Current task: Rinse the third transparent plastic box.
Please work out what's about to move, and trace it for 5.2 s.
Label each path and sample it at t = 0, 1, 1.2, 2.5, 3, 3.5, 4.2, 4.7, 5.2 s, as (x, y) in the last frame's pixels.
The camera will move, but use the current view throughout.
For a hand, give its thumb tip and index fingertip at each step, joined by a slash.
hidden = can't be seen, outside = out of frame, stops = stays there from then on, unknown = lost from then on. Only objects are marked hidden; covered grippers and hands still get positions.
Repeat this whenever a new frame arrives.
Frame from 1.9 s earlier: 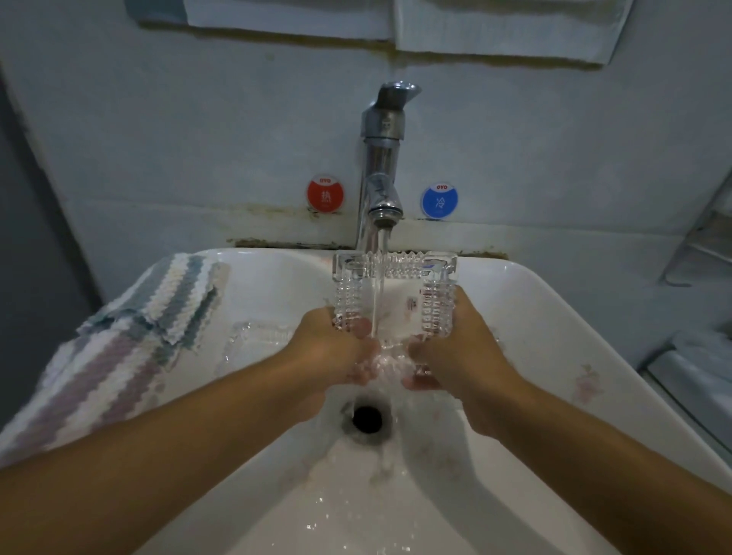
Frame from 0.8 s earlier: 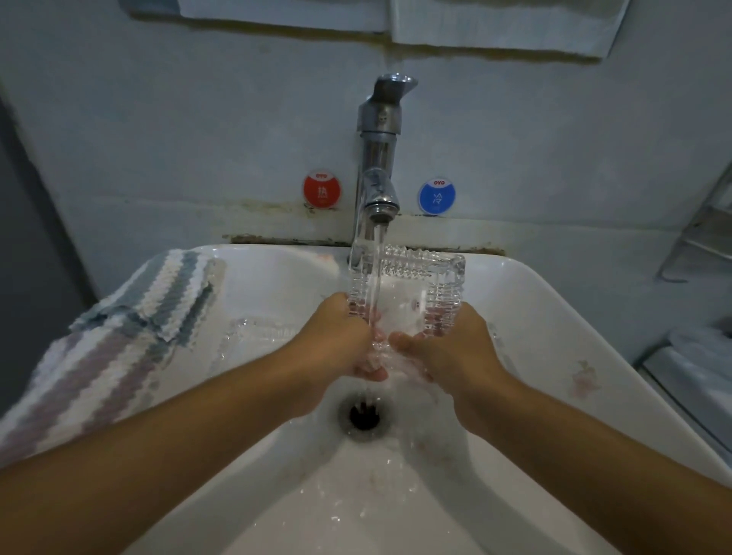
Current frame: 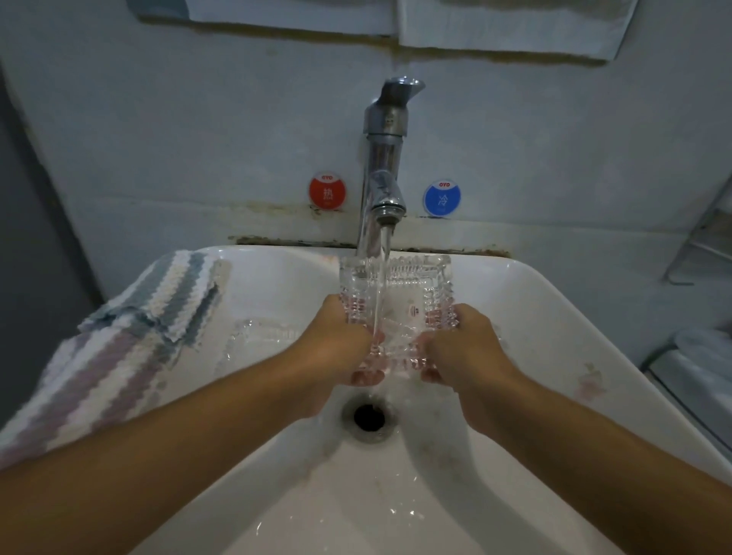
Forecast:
square ribbed transparent plastic box: (398, 312) (409, 303) (401, 306) (400, 307) (375, 319) (368, 317) (365, 315) (364, 320) (369, 313)
left hand: (375, 337)/(377, 309) (395, 348)/(394, 314) (378, 354)/(390, 319) (374, 325)/(381, 309) (340, 292)/(338, 300) (341, 282)/(337, 295) (337, 282)/(332, 297) (337, 283)/(330, 300) (338, 272)/(334, 288)
right hand: (425, 347)/(418, 323) (453, 326)/(440, 301) (448, 326)/(436, 300) (392, 337)/(416, 321) (391, 375)/(373, 361) (371, 371)/(359, 370) (381, 350)/(373, 368) (378, 358)/(375, 357) (362, 374)/(368, 380)

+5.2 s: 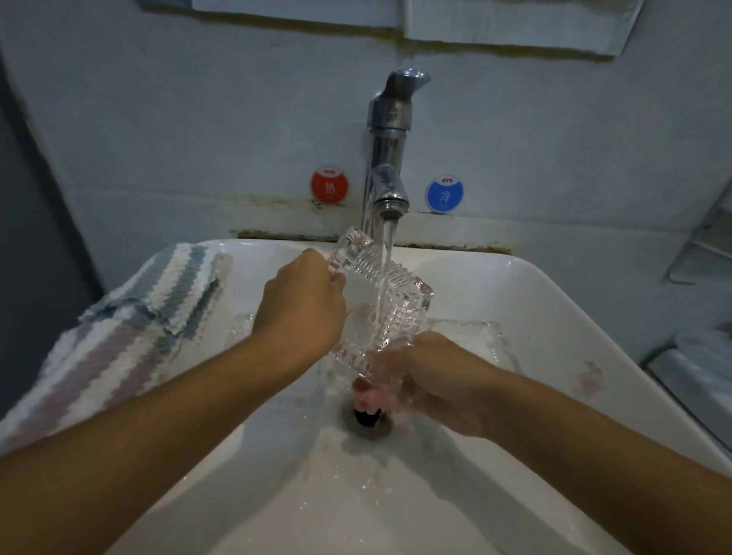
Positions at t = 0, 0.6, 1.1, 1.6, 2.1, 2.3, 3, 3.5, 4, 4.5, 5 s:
square ribbed transparent plastic box: (371, 308) (371, 308) (369, 305) (373, 310) (378, 312) (387, 324) (370, 344) (370, 349) (404, 333) (403, 350) (404, 353)
left hand: (340, 266)/(336, 282) (339, 269)/(337, 282) (336, 269)/(336, 287) (335, 278)/(339, 300) (340, 278)/(340, 295) (350, 283)/(350, 303) (349, 288)/(344, 308) (348, 294)/(345, 309) (373, 319)/(361, 302) (364, 313)/(363, 331) (381, 332)/(364, 334)
right hand: (363, 368)/(369, 374) (371, 376)/(366, 371) (376, 368)/(369, 377) (390, 330)/(383, 372) (396, 335)/(399, 350) (412, 311)/(412, 339) (408, 335)/(403, 341) (414, 340)/(404, 345) (431, 328)/(424, 323) (426, 334)/(421, 338) (430, 334)/(425, 329)

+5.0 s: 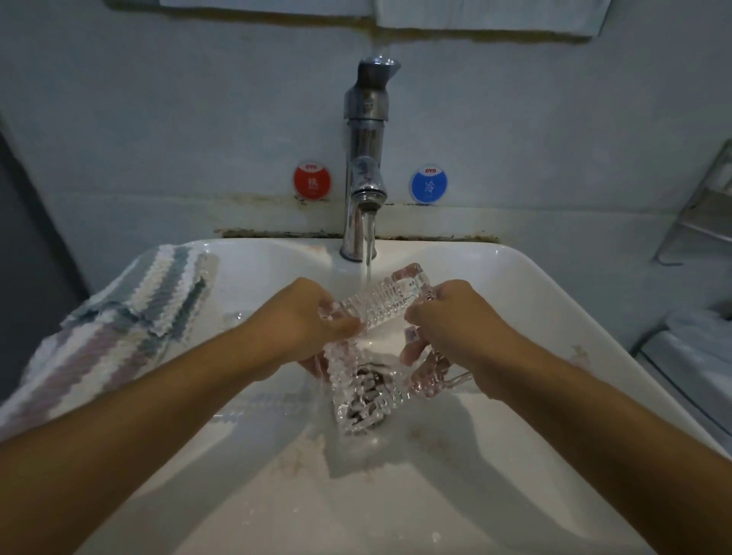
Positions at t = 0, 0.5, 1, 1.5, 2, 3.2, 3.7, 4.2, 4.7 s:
square ribbed transparent plastic box: (391, 346) (391, 328) (397, 327) (400, 317) (405, 305) (400, 302) (395, 291) (381, 288) (370, 289)
left hand: (367, 325)/(351, 328) (355, 312)/(347, 323) (369, 338)/(363, 320) (370, 307)/(365, 287) (370, 357)/(374, 328) (369, 347)/(383, 345) (360, 281)/(364, 313) (340, 267)/(353, 304) (330, 260)/(338, 295)
right hand: (416, 325)/(412, 320) (424, 303)/(409, 309) (421, 308)/(411, 306) (431, 295)/(423, 294) (439, 289)/(426, 292) (438, 276)/(424, 281) (395, 311)/(399, 289) (360, 324)/(396, 317) (372, 330)/(367, 328)

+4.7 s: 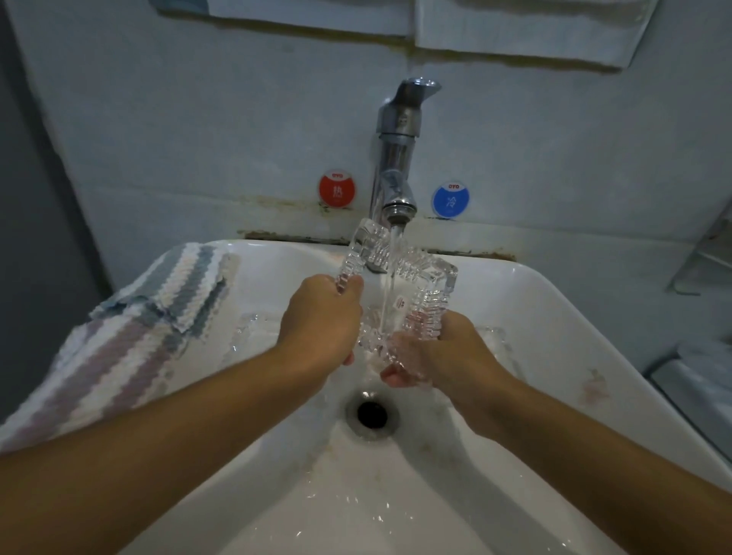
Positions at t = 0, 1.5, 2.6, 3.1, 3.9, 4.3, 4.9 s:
square ribbed transparent plastic box: (391, 300) (376, 334) (350, 352) (375, 394) (404, 353) (400, 348) (415, 358)
left hand: (354, 268)/(358, 303) (361, 277)/(353, 300) (350, 308)/(339, 321) (378, 342)/(362, 358) (390, 307)/(380, 312) (399, 332)/(386, 325) (378, 310)/(347, 340)
right hand: (390, 340)/(387, 338) (412, 338)/(394, 323) (380, 346)/(382, 368) (395, 346)/(376, 325) (423, 315)/(411, 321) (427, 342)/(423, 306) (431, 307)/(434, 292)

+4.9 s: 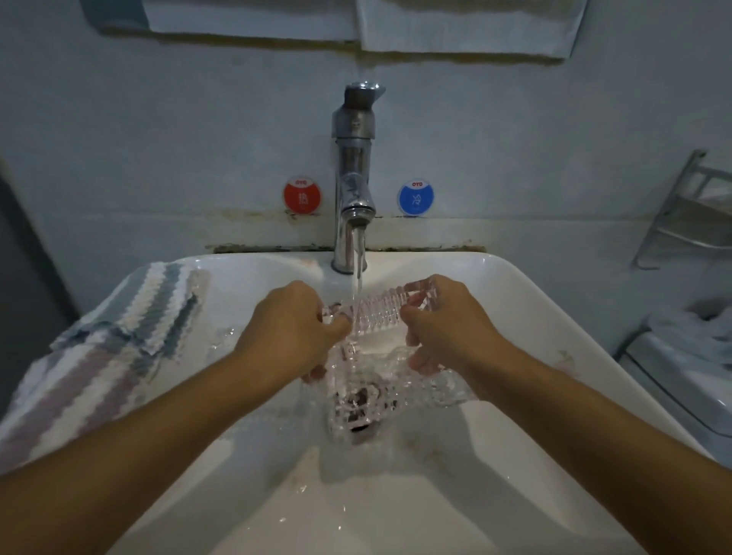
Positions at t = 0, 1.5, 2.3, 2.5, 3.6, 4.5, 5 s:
square ribbed transparent plastic box: (391, 357) (368, 338) (370, 321) (370, 324) (359, 362) (370, 349) (372, 345)
left hand: (350, 313)/(322, 346) (342, 312)/(339, 332) (361, 351)/(355, 338) (377, 353)/(364, 346) (371, 311)/(347, 320) (360, 334)/(353, 357) unknown
right hand: (402, 305)/(405, 290) (408, 308)/(405, 326) (363, 343)/(384, 327) (367, 350)/(385, 339) (374, 316)/(377, 332) (395, 245)/(396, 282) (396, 262)/(396, 278)

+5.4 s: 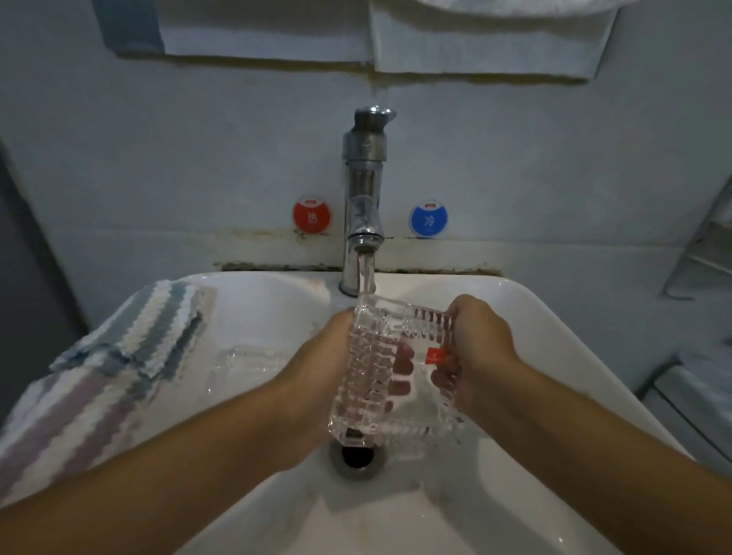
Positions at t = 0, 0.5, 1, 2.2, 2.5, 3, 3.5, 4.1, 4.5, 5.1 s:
square ribbed transparent plastic box: (403, 372) (377, 376) (390, 375) (380, 364) (384, 402) (388, 416) (370, 382) (404, 371) (388, 419) (377, 386)
left hand: (348, 304)/(387, 345) (316, 295)/(358, 343) (338, 308)/(372, 351) (334, 317)/(361, 342) (365, 290)/(384, 356) (373, 296)/(390, 347) (299, 323)/(333, 357) (350, 326)/(368, 352) (365, 318)/(363, 374) (306, 331)/(337, 352)

